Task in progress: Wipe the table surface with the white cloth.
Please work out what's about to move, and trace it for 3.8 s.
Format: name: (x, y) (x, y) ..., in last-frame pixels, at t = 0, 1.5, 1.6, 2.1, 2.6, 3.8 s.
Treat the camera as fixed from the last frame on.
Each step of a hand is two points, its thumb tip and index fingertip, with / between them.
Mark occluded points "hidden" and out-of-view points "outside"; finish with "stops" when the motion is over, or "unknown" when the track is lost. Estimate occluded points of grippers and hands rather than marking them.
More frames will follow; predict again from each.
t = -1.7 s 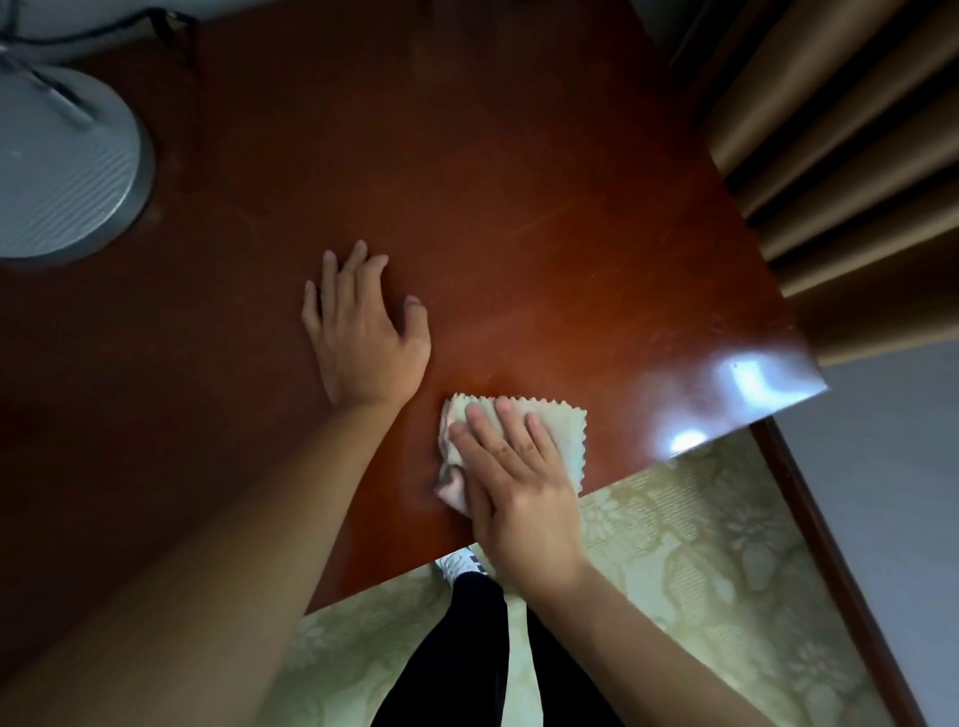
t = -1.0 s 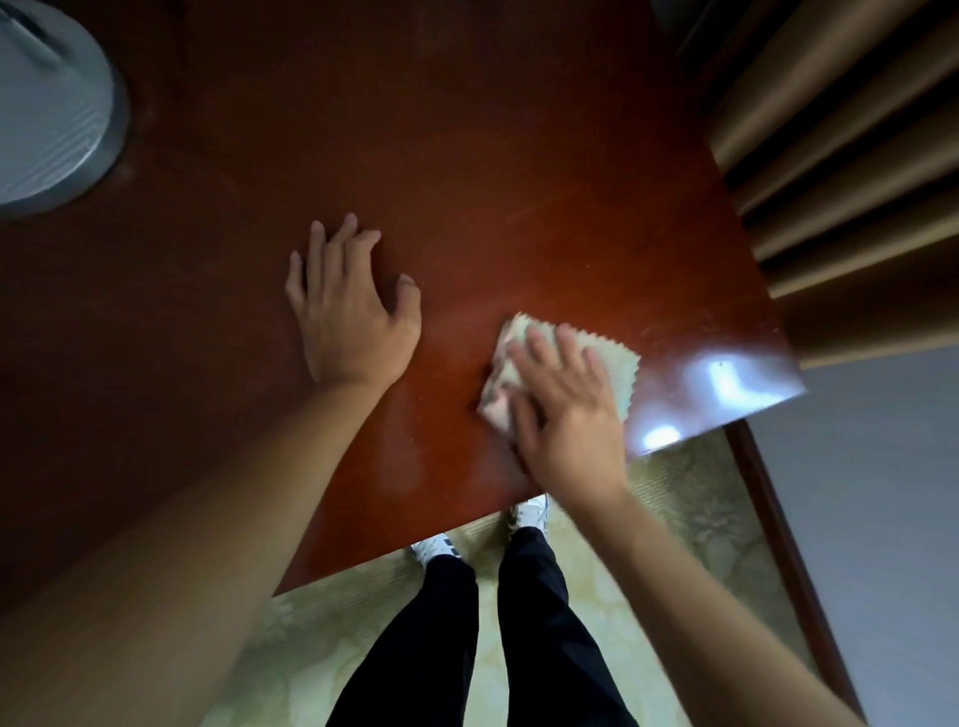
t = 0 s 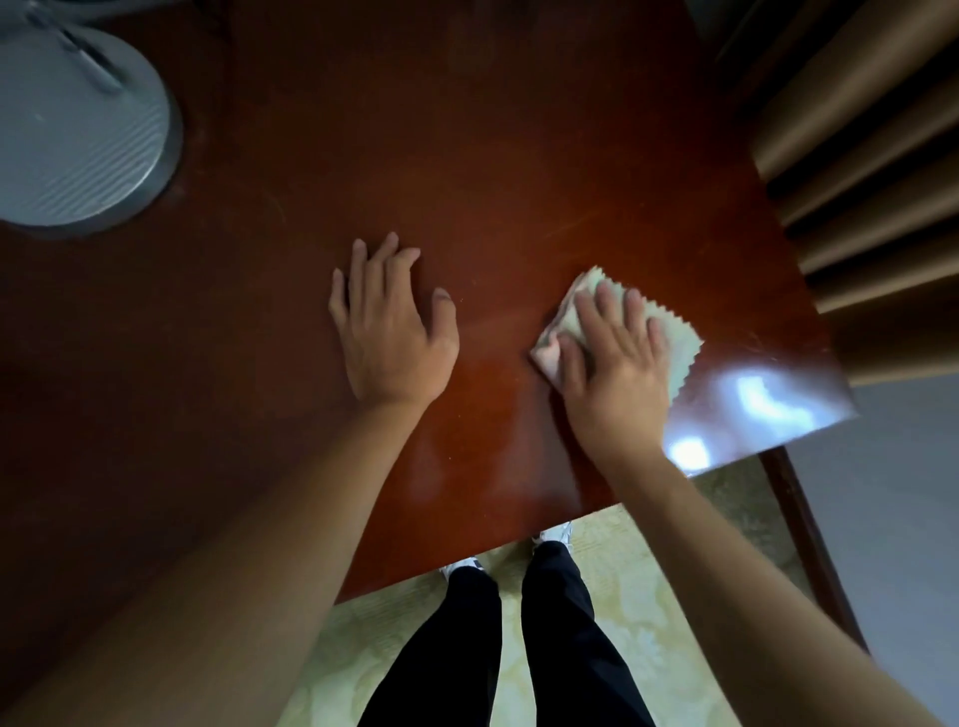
white cloth with zigzag edge: (617, 340) (738, 302) (712, 304) (692, 207) (603, 268) (655, 119)
left hand: (435, 289)/(412, 252) (475, 308)/(468, 263) (513, 315)/(509, 269) (537, 297)/(518, 257) (527, 299)/(510, 259) (540, 285)/(515, 247)
right hand: (568, 338)/(583, 296) (701, 289)/(712, 257) (664, 301)/(672, 262) (653, 203)/(653, 165) (566, 285)/(547, 247) (618, 117)/(610, 88)

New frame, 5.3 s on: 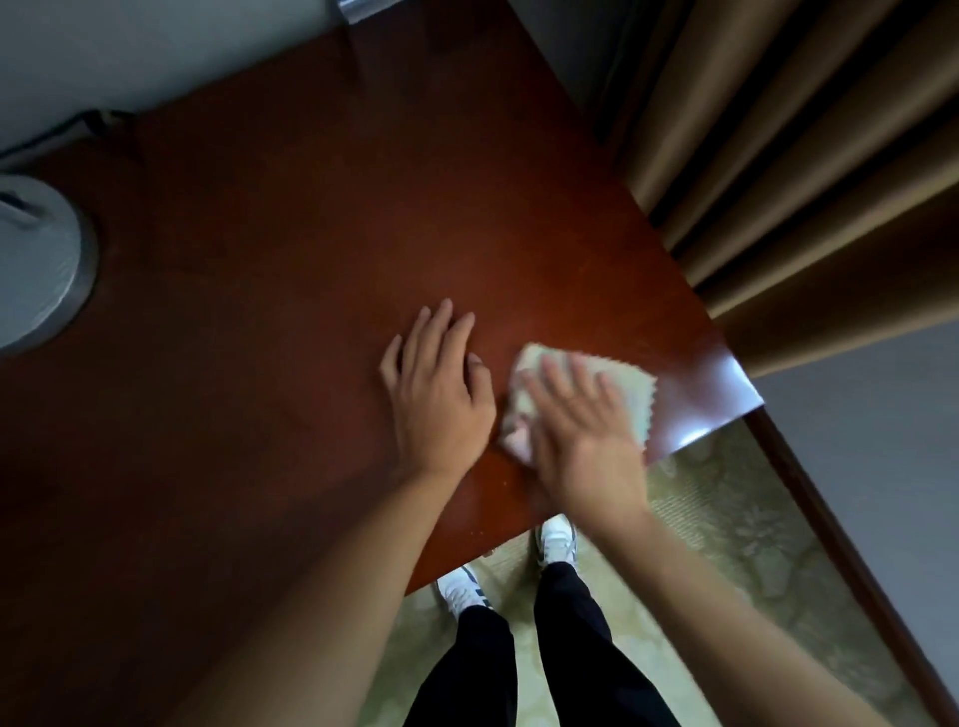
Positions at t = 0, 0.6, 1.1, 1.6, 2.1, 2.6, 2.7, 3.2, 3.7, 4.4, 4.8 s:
white cloth with zigzag edge: (578, 408) (618, 388) (561, 309) (644, 392) (529, 483) (498, 502) (495, 459) (383, 420) (293, 410) (171, 402) (183, 409)
left hand: (466, 356)/(464, 316) (507, 360)/(497, 325) (501, 368)/(485, 317) (505, 368)/(499, 328) (420, 405)/(426, 363) (345, 492)/(342, 441) (338, 503)/(338, 453) (257, 507)/(250, 457) (147, 432)/(126, 392) (86, 438)/(75, 405) (90, 441)/(71, 406)
right hand: (531, 417)/(532, 372) (569, 390)/(581, 344) (510, 312)/(513, 271) (596, 389)/(605, 348) (480, 494)/(478, 444) (449, 523)/(444, 470) (448, 472)/(447, 423) (338, 444)/(340, 383) (250, 436)/(246, 388) (147, 438)/(118, 408) (149, 446)/(139, 418)

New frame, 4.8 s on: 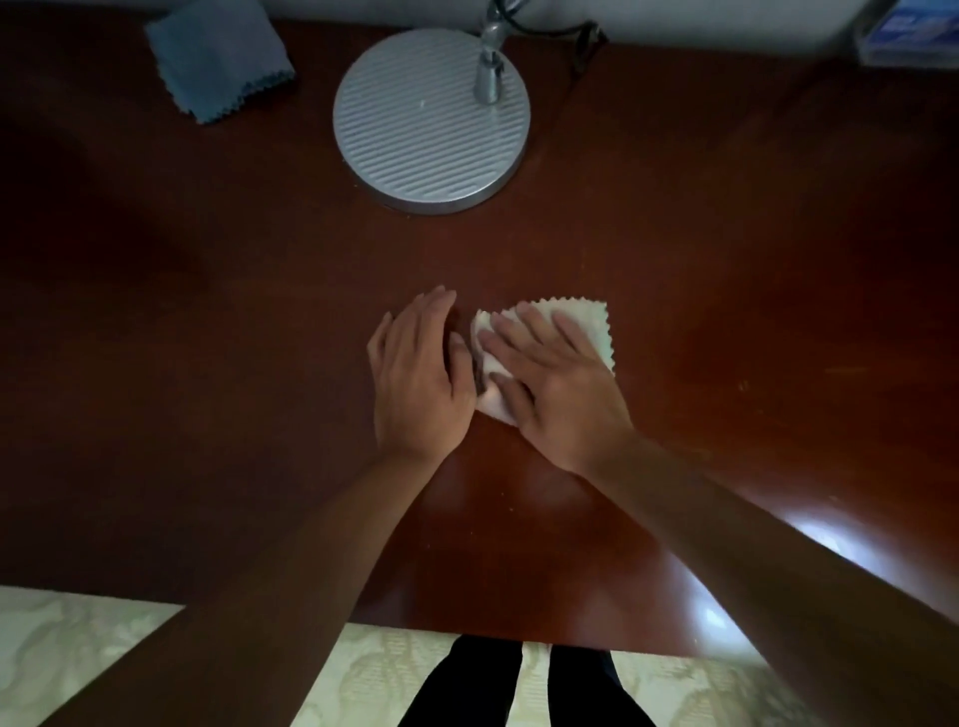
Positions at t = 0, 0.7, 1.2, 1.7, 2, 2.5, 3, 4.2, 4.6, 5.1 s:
white cloth with zigzag edge: (542, 357) (550, 263) (534, 521) (491, 569) (517, 484) (691, 380) outside outside outside (924, 571)
left hand: (450, 338)/(447, 296) (456, 342)/(454, 306) (395, 433)/(397, 394) (384, 480)/(380, 434) (402, 484)/(410, 436) (644, 387)/(670, 351) (873, 392)/(913, 360) (866, 371)/(865, 337) (887, 361)/(874, 339) (870, 460)/(880, 439)
right hand: (502, 375)/(489, 338) (513, 269)/(500, 236) (493, 558)/(470, 504) (441, 598)/(427, 531) (469, 499)/(466, 446) (651, 386)/(648, 342) outside outside (931, 389)/(924, 344) (880, 555)/(879, 505)

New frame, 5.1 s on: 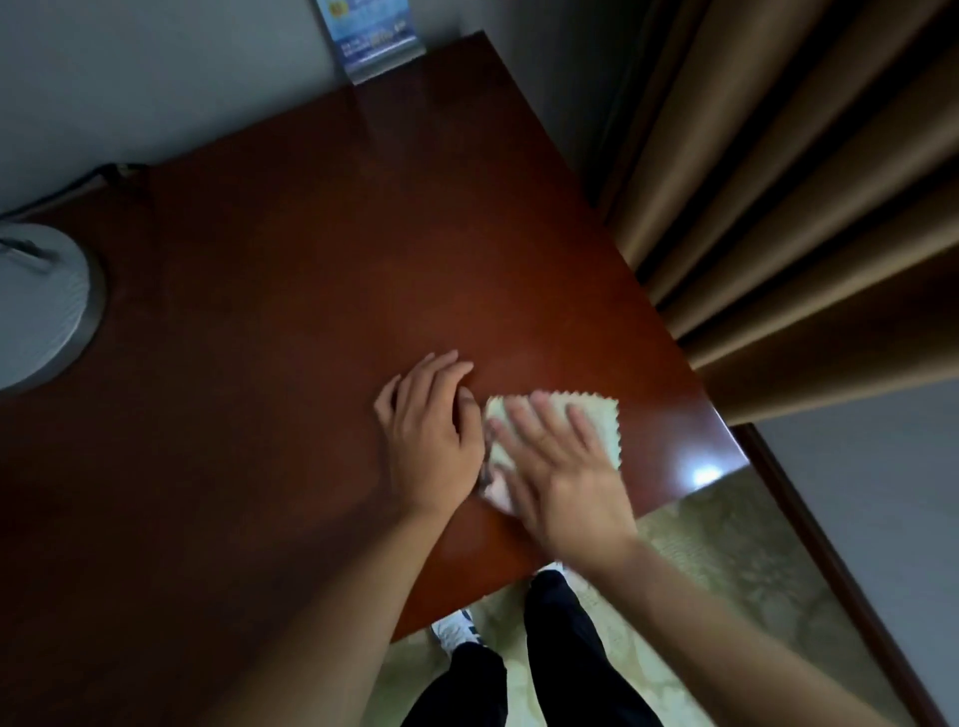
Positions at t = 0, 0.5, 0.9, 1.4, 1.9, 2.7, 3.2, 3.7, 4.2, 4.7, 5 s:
white cloth with zigzag edge: (550, 451) (628, 437) (605, 457) (646, 442) (639, 458) (188, 461) outside (160, 341) (67, 454) outside outside
left hand: (459, 390)/(470, 366) (491, 426)/(502, 397) (489, 424)/(500, 396) (487, 421)/(499, 395) (489, 423)/(498, 397) (33, 616)/(14, 589) outside (27, 520)/(24, 486) outside outside outside
right hand: (509, 459)/(502, 416) (583, 437)/(587, 395) (561, 459)/(566, 414) (593, 438)/(609, 402) (598, 454)/(610, 410) (148, 498)/(147, 443) outside (127, 359)/(129, 316) (27, 495)/(22, 450) outside outside

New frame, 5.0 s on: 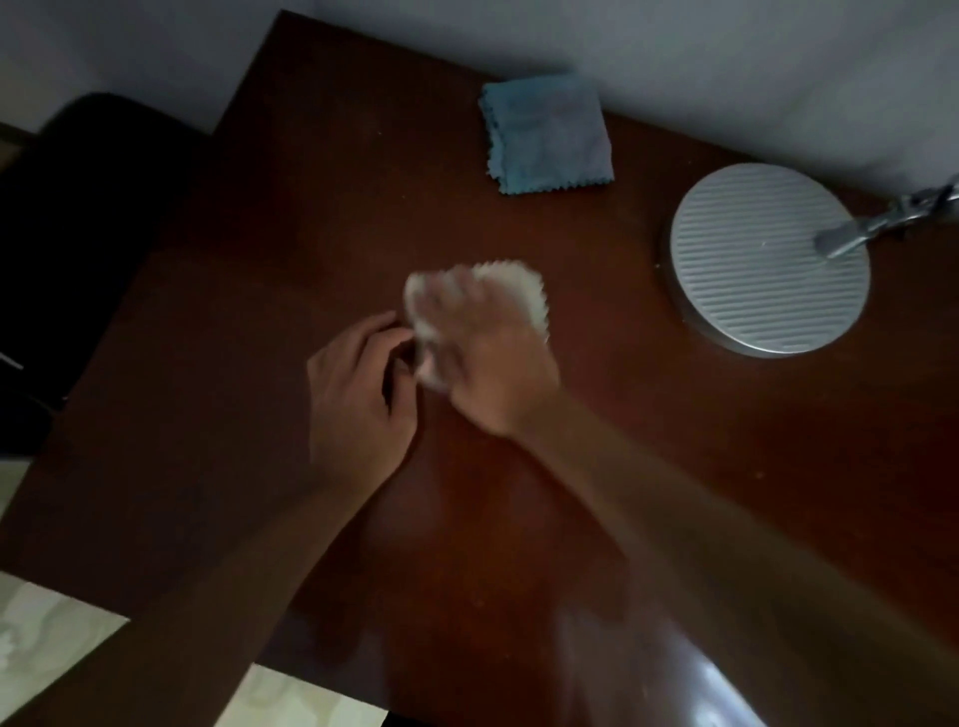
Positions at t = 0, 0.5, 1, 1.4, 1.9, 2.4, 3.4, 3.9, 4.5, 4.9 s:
white cloth with zigzag edge: (478, 322) (385, 180) (391, 110) (360, 100) (336, 124) (288, 553) (444, 497) (158, 509) (600, 576) outside
left hand: (397, 366)/(405, 334) (239, 364)/(243, 332) (237, 299)/(235, 271) (233, 310)/(228, 269) (210, 296)/(192, 261) (207, 470)/(229, 451) (253, 628)/(261, 576) (45, 608)/(58, 582) (510, 597)/(519, 599) outside
right hand: (438, 341)/(431, 294) (331, 178)/(342, 136) (340, 113)/(358, 79) (322, 100)/(322, 64) (301, 137)/(296, 98) (238, 606)/(217, 561) (384, 501)/(413, 433) (78, 548)/(104, 471) (542, 585)/(556, 518) outside

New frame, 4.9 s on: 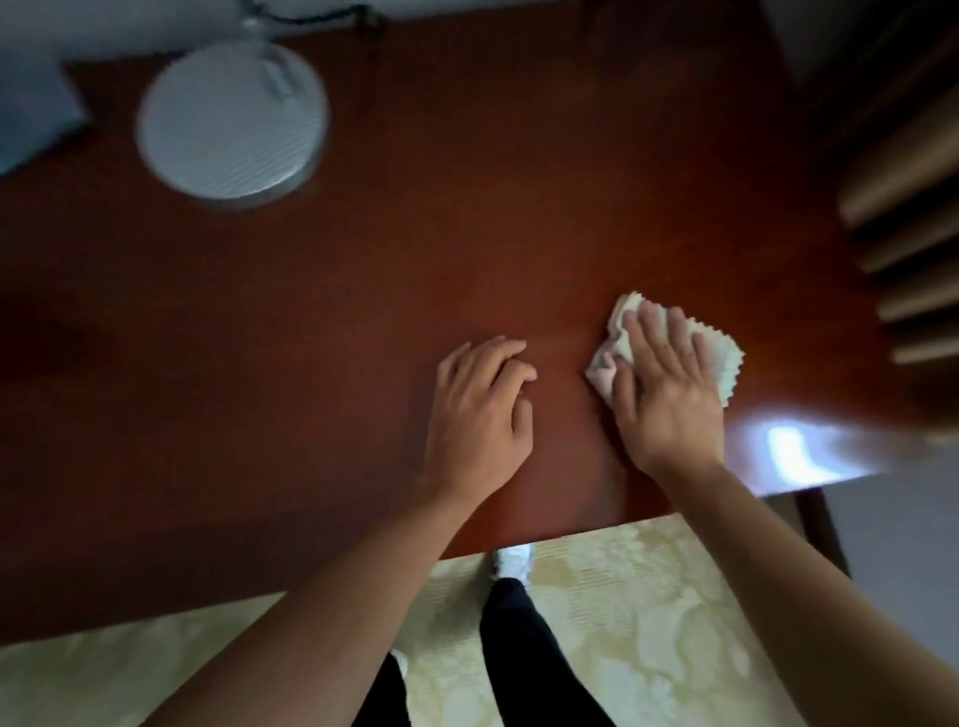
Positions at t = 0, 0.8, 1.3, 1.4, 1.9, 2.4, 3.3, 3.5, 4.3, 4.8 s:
white cloth with zigzag edge: (664, 357) (717, 317) (719, 258) (716, 263) (687, 308) (860, 367) (389, 478) (269, 514) outside outside
left hand: (509, 395)/(527, 380) (578, 350)/(572, 325) (490, 314)/(481, 278) (492, 311)/(479, 267) (498, 318)/(485, 277) (554, 364)/(563, 328) (305, 538)/(304, 491) (210, 607)/(201, 551) outside outside
right hand: (622, 361)/(632, 318) (674, 309)/(689, 266) (679, 248)/(692, 212) (675, 251)/(697, 213) (641, 302)/(657, 265) (824, 349)/(848, 316) (332, 498)/(339, 441) (214, 548)/(207, 496) outside outside

